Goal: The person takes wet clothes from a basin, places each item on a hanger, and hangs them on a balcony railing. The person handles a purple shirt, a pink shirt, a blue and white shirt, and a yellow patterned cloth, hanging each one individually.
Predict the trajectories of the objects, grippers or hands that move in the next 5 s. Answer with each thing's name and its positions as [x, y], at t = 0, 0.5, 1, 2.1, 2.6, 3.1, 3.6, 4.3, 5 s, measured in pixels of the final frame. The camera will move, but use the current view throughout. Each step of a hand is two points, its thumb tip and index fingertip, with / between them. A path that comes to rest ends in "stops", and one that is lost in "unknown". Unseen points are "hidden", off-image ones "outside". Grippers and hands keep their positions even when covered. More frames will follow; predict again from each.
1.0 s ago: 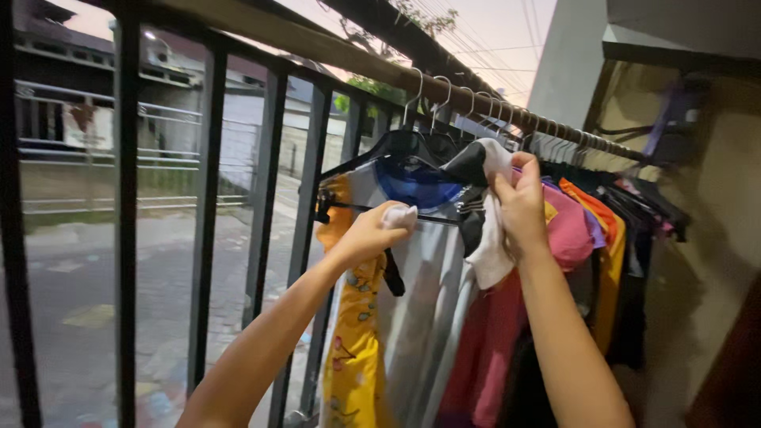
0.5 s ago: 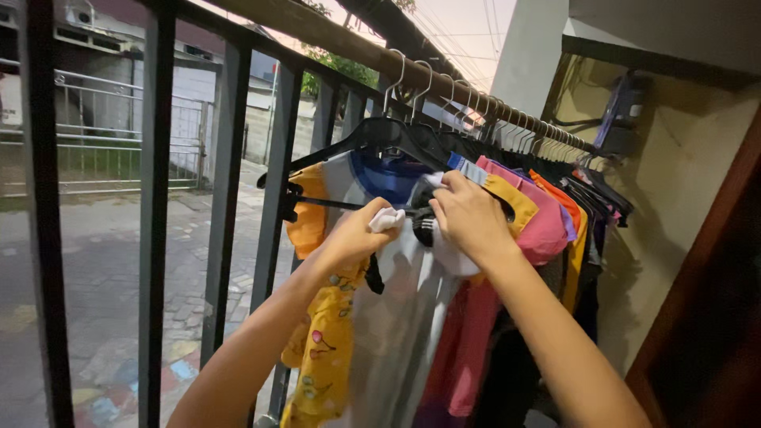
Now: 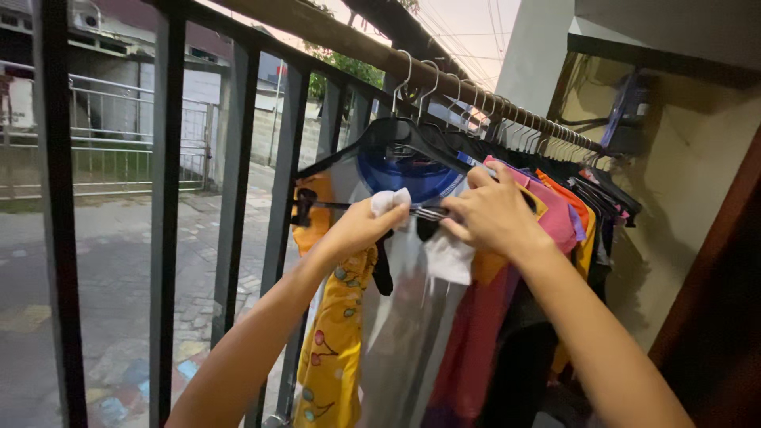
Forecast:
yellow cherry-print shorts: [333, 331] [363, 333] [356, 330] [346, 313] [337, 327] [344, 309] [376, 297] [380, 214] [358, 261]
black and white sock: [385, 235] [424, 233] [436, 202] [420, 243] [420, 251] [454, 285] stops
left hand: [405, 208]/[405, 212] [443, 213]/[437, 186] [419, 199]/[418, 205] [405, 192]/[401, 192] [398, 165]/[399, 173] [361, 130]/[363, 140] [335, 210]/[332, 192] [375, 210]/[374, 198] [387, 209]/[374, 211]
right hand: [445, 225]/[450, 205] [432, 203]/[439, 185] [474, 155]/[465, 176] [411, 198]/[413, 195] [402, 222]/[399, 217] [353, 268]/[352, 243] [416, 238]/[411, 233] [431, 159]/[432, 148] [388, 221]/[410, 209]

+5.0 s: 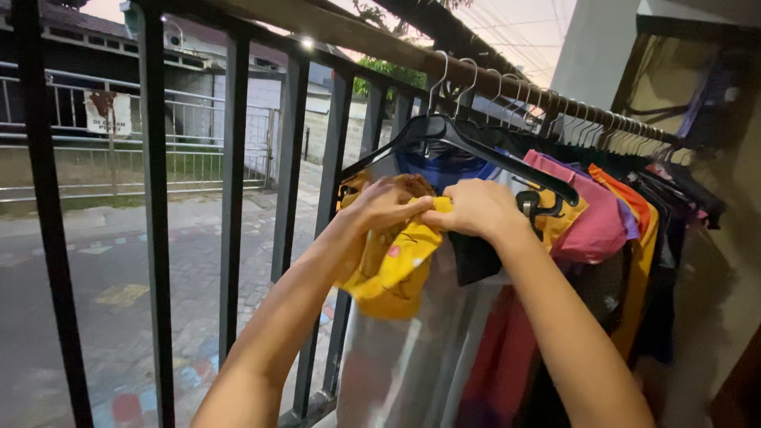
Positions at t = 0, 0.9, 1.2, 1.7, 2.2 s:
yellow cherry-print shorts: [390, 256] [378, 271] [378, 271] [378, 271] hidden
left hand: [427, 205]/[415, 207] [300, 269]/[290, 230] [206, 327]/[184, 278] outside unknown
right hand: [427, 216]/[451, 205] [316, 276]/[323, 224] [216, 334]/[215, 272] outside unknown

